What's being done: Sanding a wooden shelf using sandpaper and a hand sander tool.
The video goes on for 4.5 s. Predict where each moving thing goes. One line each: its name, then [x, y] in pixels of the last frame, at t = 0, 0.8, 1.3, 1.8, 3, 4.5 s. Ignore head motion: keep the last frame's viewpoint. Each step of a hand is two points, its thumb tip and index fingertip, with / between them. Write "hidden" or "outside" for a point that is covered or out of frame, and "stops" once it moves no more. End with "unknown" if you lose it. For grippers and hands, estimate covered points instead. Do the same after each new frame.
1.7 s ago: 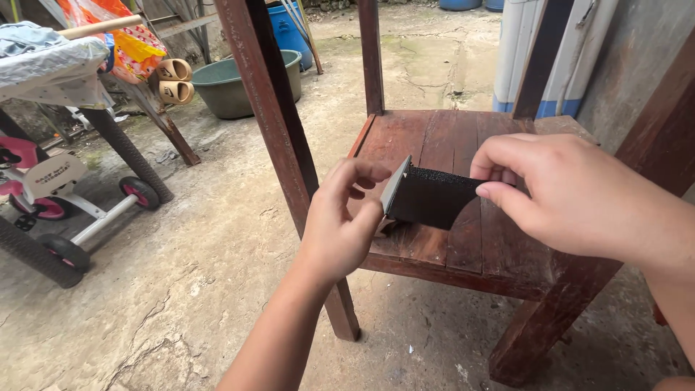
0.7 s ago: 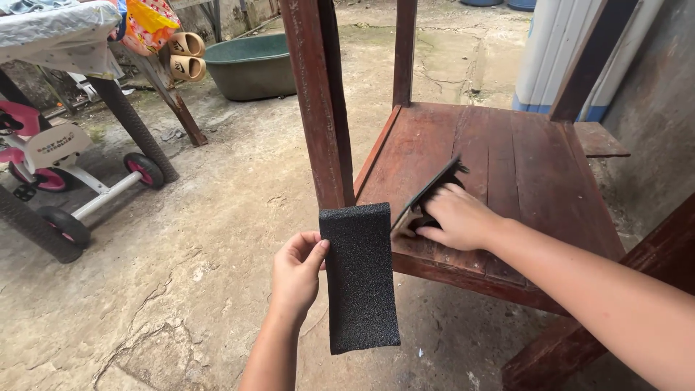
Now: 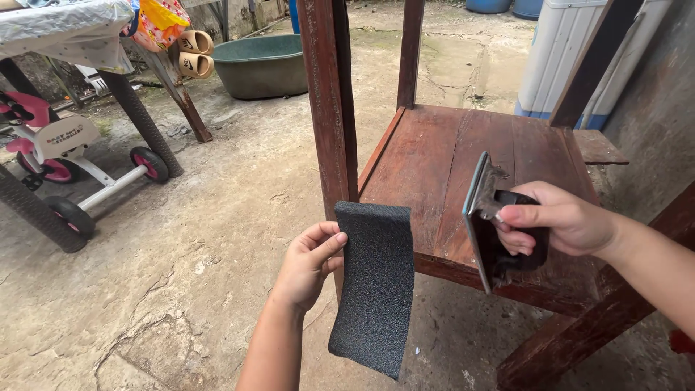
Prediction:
black sandpaper sheet: [375, 288] [344, 316] [327, 327] [330, 319] [391, 322] [410, 320]
hand sander with black handle: [502, 225] [458, 323] [442, 315] [441, 309] [448, 315] [457, 320]
left hand: [344, 237]/[344, 232] [359, 275]/[362, 271] [354, 287]/[359, 281] [356, 279]/[362, 273] [404, 291]/[397, 291] [408, 299]/[406, 308]
right hand: [507, 217]/[514, 234] [455, 360]/[463, 351] [417, 361]/[443, 341] [410, 347]/[432, 331] [428, 329]/[459, 339] [435, 342]/[465, 343]

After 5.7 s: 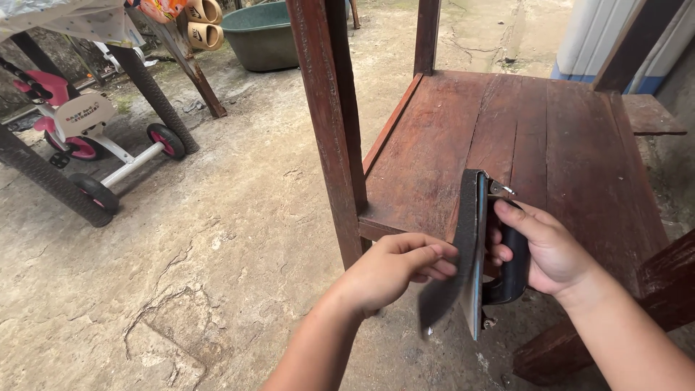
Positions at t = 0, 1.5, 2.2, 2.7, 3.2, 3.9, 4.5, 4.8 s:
black sandpaper sheet: [460, 250] [459, 184] [457, 176] [453, 180] [448, 177] [443, 174] [408, 206] [412, 203]
hand sander with black handle: [495, 252] [477, 212] [471, 209] [462, 212] [456, 207] [452, 208] [453, 208] [458, 206]
left hand: [437, 250]/[448, 255] [420, 219]/[434, 224] [417, 227]/[421, 224] [403, 222]/[412, 220] [406, 219]/[415, 220] [404, 214]/[411, 217] [405, 216]/[411, 208] [413, 230]/[415, 204]
right hand: [505, 206]/[491, 220] [539, 190]/[502, 196] [526, 187]/[487, 197] [443, 243]/[463, 212] [449, 258]/[473, 215] [438, 250]/[467, 218] [435, 247]/[459, 221] [439, 241]/[464, 222]

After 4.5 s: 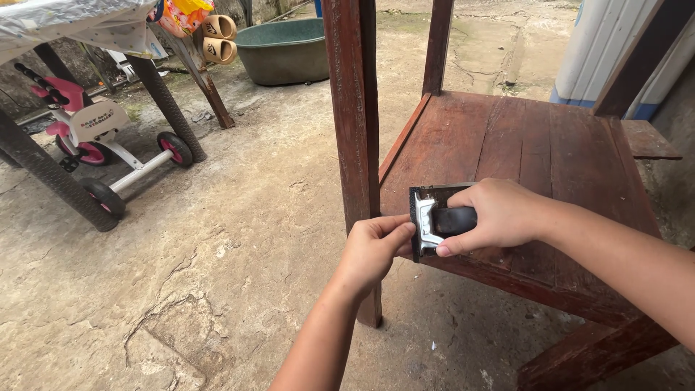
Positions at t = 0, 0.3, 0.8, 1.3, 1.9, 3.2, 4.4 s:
black sandpaper sheet: [415, 217] [419, 215] [422, 214] [417, 217] [427, 213] [469, 186] [484, 270]
hand sander with black handle: [458, 220] [462, 218] [466, 218] [463, 220] [476, 225] [471, 223] [489, 249]
left hand: [412, 227]/[417, 220] [419, 241]/[421, 216] [419, 241]/[421, 214] [405, 221]/[415, 219] [422, 247]/[427, 222] [408, 202]/[413, 208] [352, 189]/[338, 182]
right hand: [440, 257]/[463, 233] [444, 252]/[469, 235] [446, 250]/[468, 235] [439, 258]/[470, 237] [447, 234]/[482, 242] [444, 265]/[476, 240] [448, 232]/[474, 237]

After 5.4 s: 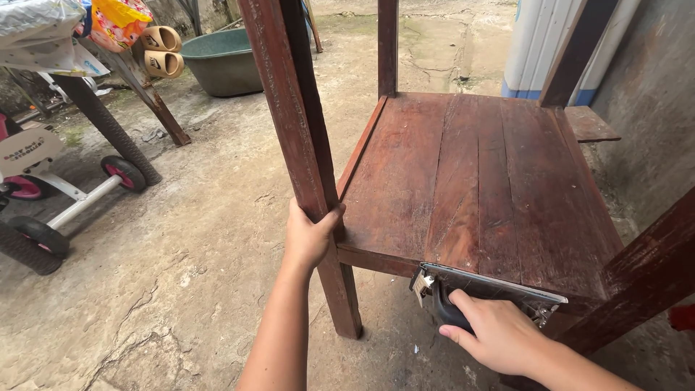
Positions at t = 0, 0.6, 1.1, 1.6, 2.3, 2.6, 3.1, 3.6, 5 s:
black sandpaper sheet: [494, 281] [474, 296] [455, 312] [415, 306] [404, 286] [408, 308] [411, 310] [399, 294] [409, 297]
hand sander with black handle: [483, 302] [471, 319] [460, 333] [450, 304] [436, 302] [438, 314] [440, 313] [438, 302] [439, 307]
left hand: [341, 208]/[312, 196] [409, 300]/[430, 287] [416, 302]/[440, 288] [411, 289]/[407, 266] [405, 273]/[411, 273] [399, 268]/[410, 275] [393, 251]/[423, 274] [397, 261]/[421, 276] [404, 259]/[415, 272]

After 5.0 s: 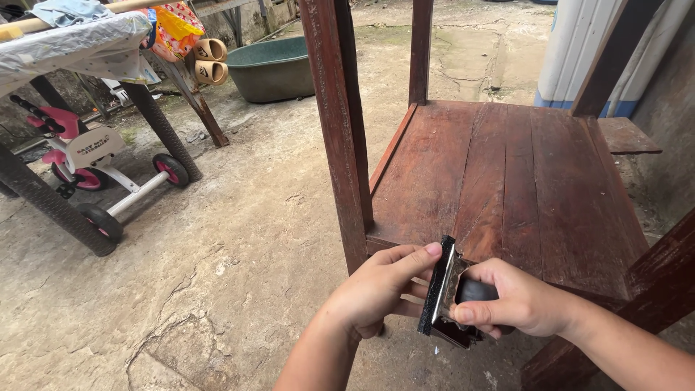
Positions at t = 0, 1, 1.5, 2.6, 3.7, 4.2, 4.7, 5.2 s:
black sandpaper sheet: [435, 285] [432, 283] [434, 279] [538, 261] [513, 272] [491, 270] [477, 261] [475, 261]
hand sander with black handle: [464, 295] [462, 290] [465, 287] [518, 283] [502, 294] [483, 290] [469, 281] [463, 280]
left hand: [432, 248]/[442, 264] [435, 266]/[444, 262] [427, 264]/[448, 260] [353, 179]/[320, 166] [372, 171]/[365, 167] stops
right hand: [460, 311]/[464, 317] [455, 311]/[456, 313] [460, 301]/[471, 308] [488, 315]/[500, 309] [444, 319]/[471, 313] [429, 314]/[457, 305] [420, 305]/[447, 298] [413, 302]/[441, 293]

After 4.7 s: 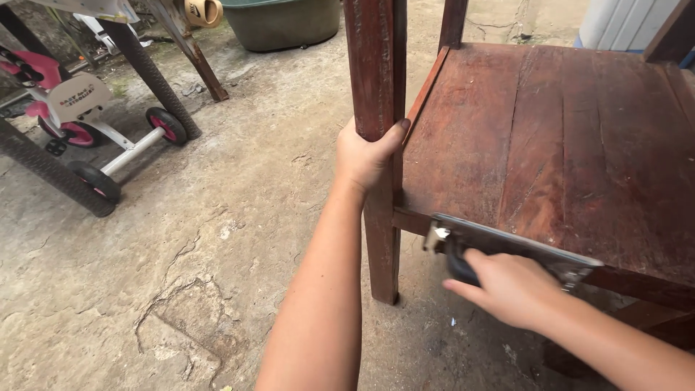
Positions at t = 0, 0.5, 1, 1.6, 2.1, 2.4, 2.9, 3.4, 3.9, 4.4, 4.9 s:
black sandpaper sheet: [519, 239] [516, 238] [545, 253] [585, 262] [591, 269] [465, 243] [460, 234] [477, 247] [495, 243] [514, 243] [527, 249]
hand sander with black handle: [507, 261] [501, 260] [526, 274] [563, 289] [571, 291] [449, 259] [446, 251] [463, 264] [478, 262] [497, 260] [508, 269]
right hand: [448, 286]/[478, 279] [441, 282]/[472, 273] [456, 294]/[485, 288] [489, 306]/[520, 299] [489, 307]/[520, 302] [405, 281]/[436, 272] [406, 280]/[437, 274] [414, 286]/[446, 281] [417, 279]/[450, 276] [432, 285]/[466, 278] [440, 288]/[474, 286]

